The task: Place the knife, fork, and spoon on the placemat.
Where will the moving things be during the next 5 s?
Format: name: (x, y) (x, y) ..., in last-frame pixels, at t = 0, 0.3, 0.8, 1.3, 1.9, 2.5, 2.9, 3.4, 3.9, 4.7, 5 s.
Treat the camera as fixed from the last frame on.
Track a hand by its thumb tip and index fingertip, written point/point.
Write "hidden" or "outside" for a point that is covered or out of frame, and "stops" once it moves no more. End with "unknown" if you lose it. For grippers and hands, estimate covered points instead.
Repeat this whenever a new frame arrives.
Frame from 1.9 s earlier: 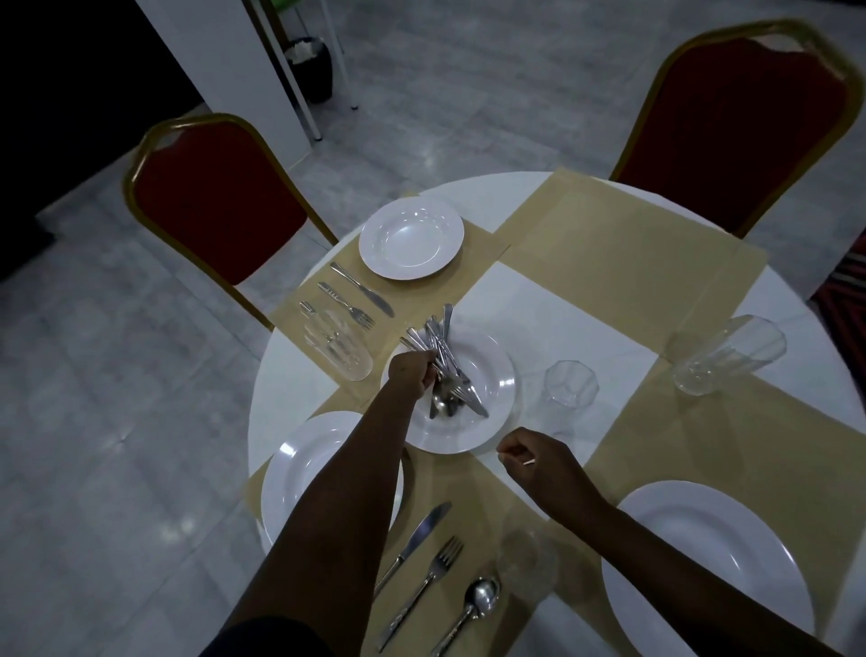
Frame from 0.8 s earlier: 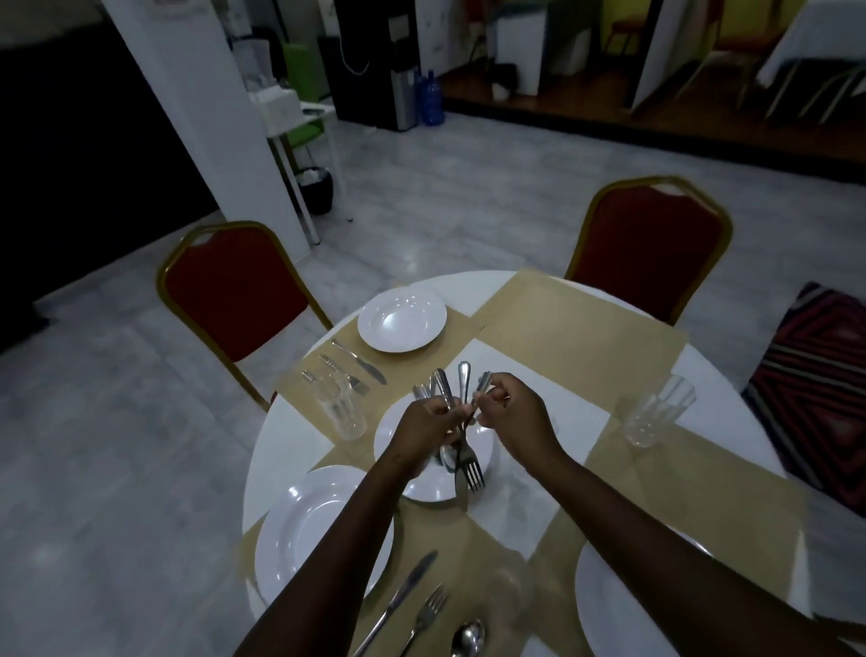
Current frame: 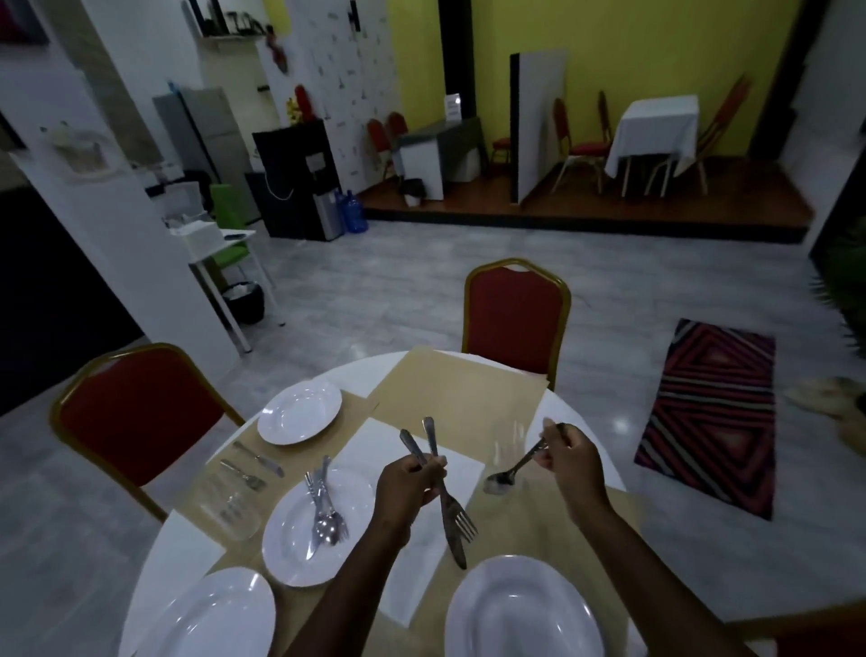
silver spoon: (520, 463) (589, 487) (571, 496) (566, 498) (574, 498) stops
silver table knife: (444, 496) (544, 513) (559, 512) (553, 496) (555, 536) (579, 503) (584, 530) (575, 530) (579, 494) stops
silver fork: (440, 486) (503, 513) (504, 543) (506, 543) (516, 556) (469, 551) (471, 551) (492, 566) (505, 593) (572, 523) (568, 528)
left hand: (441, 460)/(444, 468) (500, 491)/(506, 495) (503, 519)/(506, 521) (509, 516)/(510, 522) (526, 528)/(525, 538) (460, 520)/(475, 536) (461, 535)/(467, 541) (485, 543)/(489, 556) (520, 572)/(524, 583) (491, 535)/(491, 523) (491, 535)/(498, 519)
right hand: (548, 422)/(542, 448) (631, 470)/(624, 470) (612, 507)/(601, 498) (611, 509)/(605, 506) (507, 493)/(509, 497) (600, 488)/(595, 497) (614, 557)/(612, 554) (608, 556)/(606, 554) (525, 527)/(533, 536) (614, 531)/(608, 532) (611, 545)/(607, 544)

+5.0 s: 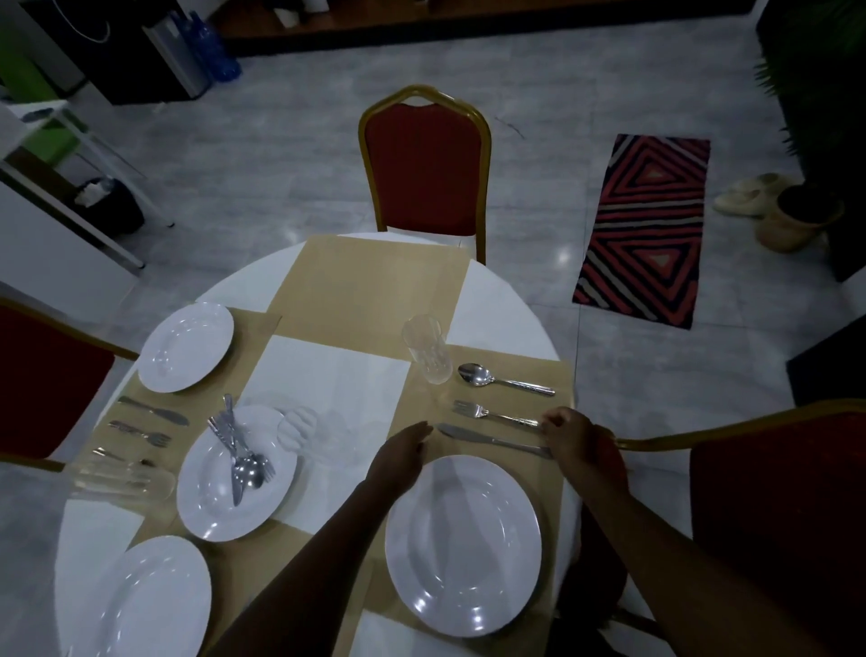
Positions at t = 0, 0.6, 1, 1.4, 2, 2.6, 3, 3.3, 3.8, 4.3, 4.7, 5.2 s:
left hand: (421, 443)/(428, 423) (423, 454)/(442, 423) (420, 451)/(435, 417) (439, 431)/(453, 403) (441, 420)/(453, 391) (469, 436)/(476, 380) (467, 435)/(478, 385) (440, 420)/(460, 392) (417, 449)/(438, 423) (421, 473)/(427, 450) (416, 502)/(402, 468) (434, 543)/(400, 498)
right hand: (544, 425)/(540, 424) (553, 515)/(556, 491) (549, 478)/(541, 442) (525, 442)/(535, 442) (529, 420)/(537, 420) (514, 421)/(519, 389) (516, 422)/(521, 389) (520, 455)/(521, 429) (523, 483)/(521, 453) (529, 483)/(523, 456) (515, 488)/(517, 463) (544, 482)/(538, 478)

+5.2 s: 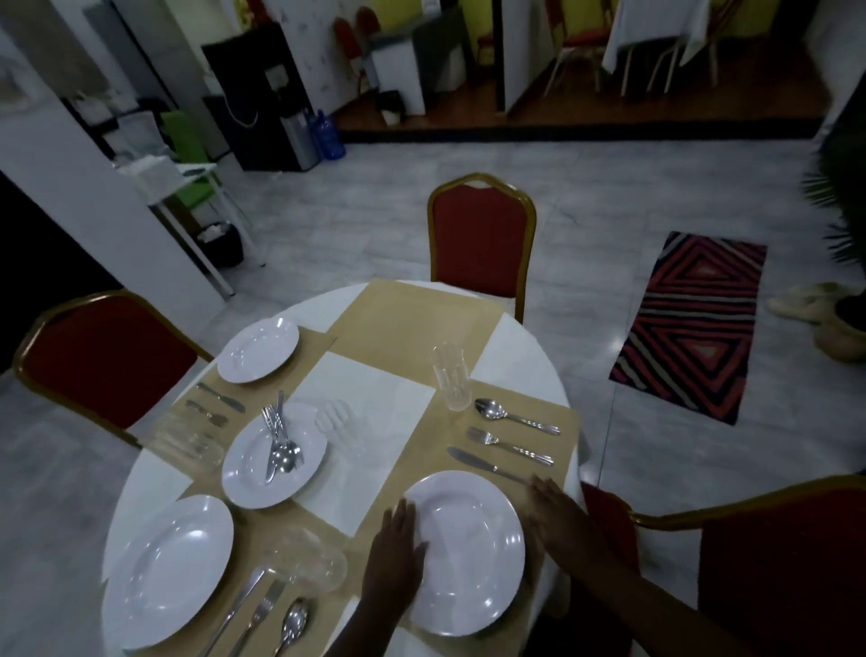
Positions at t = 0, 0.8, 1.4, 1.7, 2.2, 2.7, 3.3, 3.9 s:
left hand: (425, 534)/(404, 496) (587, 563)/(575, 512) outside outside (732, 385)/(707, 368) (700, 327)/(681, 318) (625, 332)/(606, 329) (506, 314)/(484, 315)
right hand: (532, 499)/(532, 506) (714, 591)/(736, 543) outside outside outside (824, 286)/(811, 275) (668, 258)/(646, 250) (531, 252)/(514, 248)

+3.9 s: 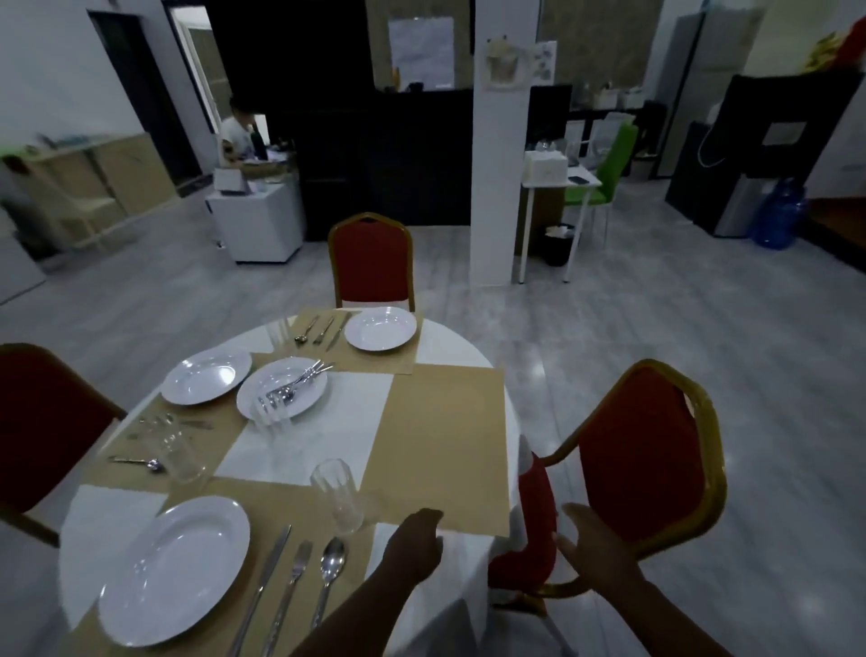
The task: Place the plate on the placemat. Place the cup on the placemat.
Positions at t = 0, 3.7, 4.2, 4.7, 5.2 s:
white plate: (283, 389) (418, 401) (442, 444) (445, 452) (444, 451)
silver table knife: hidden (433, 396) (458, 439) (462, 449) (454, 454)
silver fork: hidden (433, 400) (456, 442) (460, 450) (454, 455)
silver spoon: hidden (428, 397) (453, 437) (455, 446) (451, 451)
left hand: (439, 531)/(437, 503) (399, 457)/(382, 444) (403, 458)/(395, 468) (402, 462)/(394, 474) (303, 417)/(286, 436)
right hand: (551, 532)/(561, 504) (464, 402)/(459, 396) unknown

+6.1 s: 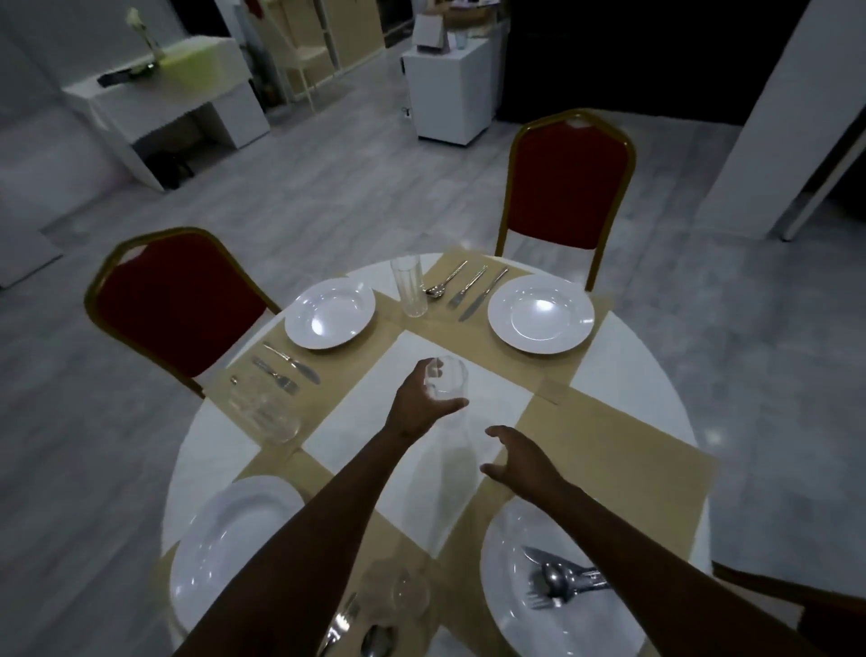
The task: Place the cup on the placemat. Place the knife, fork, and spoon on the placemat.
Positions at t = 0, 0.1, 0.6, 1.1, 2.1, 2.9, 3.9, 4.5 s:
clear drinking glass: (447, 385) (484, 372) (566, 388) stops
silver table knife: (564, 564) (564, 564) (564, 564) (564, 564) (586, 577) (599, 541) (594, 474) (594, 488)
silver fork: (568, 592) (568, 592) (568, 592) (568, 592) (582, 585) (586, 523) (651, 457) (627, 459)
silver spoon: (571, 580) (571, 580) (571, 580) (571, 580) (585, 580) (593, 526) (644, 463) (625, 454)
left hand: (470, 401)/(443, 364) (509, 393)/(485, 353) (600, 403)/(568, 363) (575, 439)/(536, 403) (545, 587)/(535, 591) (587, 523)/(588, 503) (568, 452)/(558, 441) (559, 460)/(553, 451)
right hand: (479, 466)/(488, 427) (505, 458)/(515, 420) (600, 485)/(612, 448) (593, 536)/(592, 508) (620, 609)/(627, 623) (606, 556)/(617, 574) (666, 492)/(663, 500) (647, 473)/(641, 477)

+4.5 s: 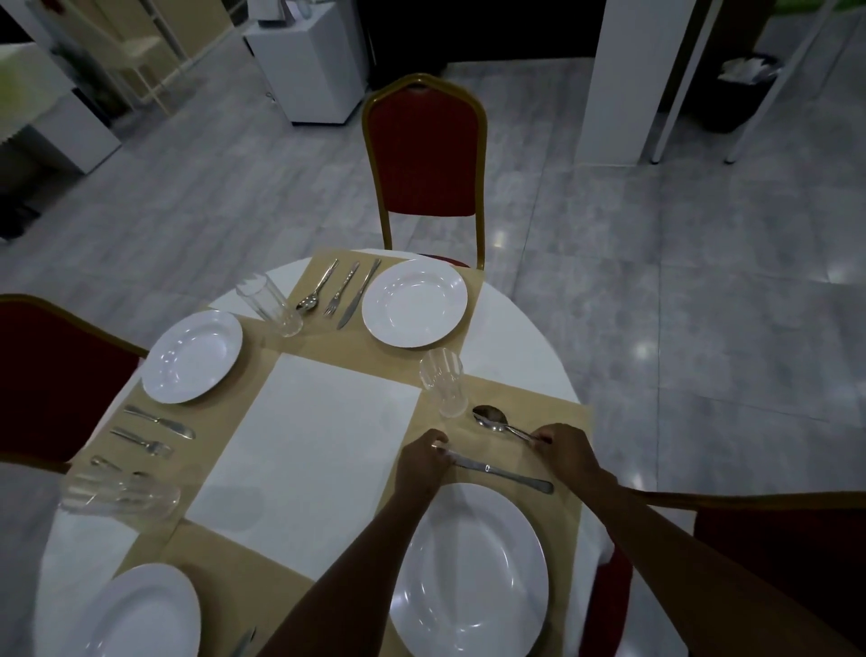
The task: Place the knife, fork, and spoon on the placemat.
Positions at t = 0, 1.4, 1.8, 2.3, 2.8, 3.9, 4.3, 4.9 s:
silver table knife: (492, 470) (499, 483) (507, 488) stops
silver fork: (517, 433) (513, 460) (506, 462) (505, 459) (514, 459) stops
silver spoon: (513, 429) (530, 418) (530, 418) (530, 418) (527, 418) (517, 418) stops
left hand: (452, 454)/(447, 445) (425, 495)/(433, 474) (433, 472)/(460, 451) (442, 465)/(459, 442) (452, 462)/(478, 436) (464, 452)/(480, 416) (478, 456)/(488, 410) (482, 446)/(493, 404)
right hand: (534, 443)/(531, 449) (534, 535)/(524, 490) (544, 495)/(546, 477) (526, 541)/(533, 496) (525, 464)/(540, 428) (526, 466)/(533, 443) (541, 455)/(535, 423) (547, 459)/(539, 427)

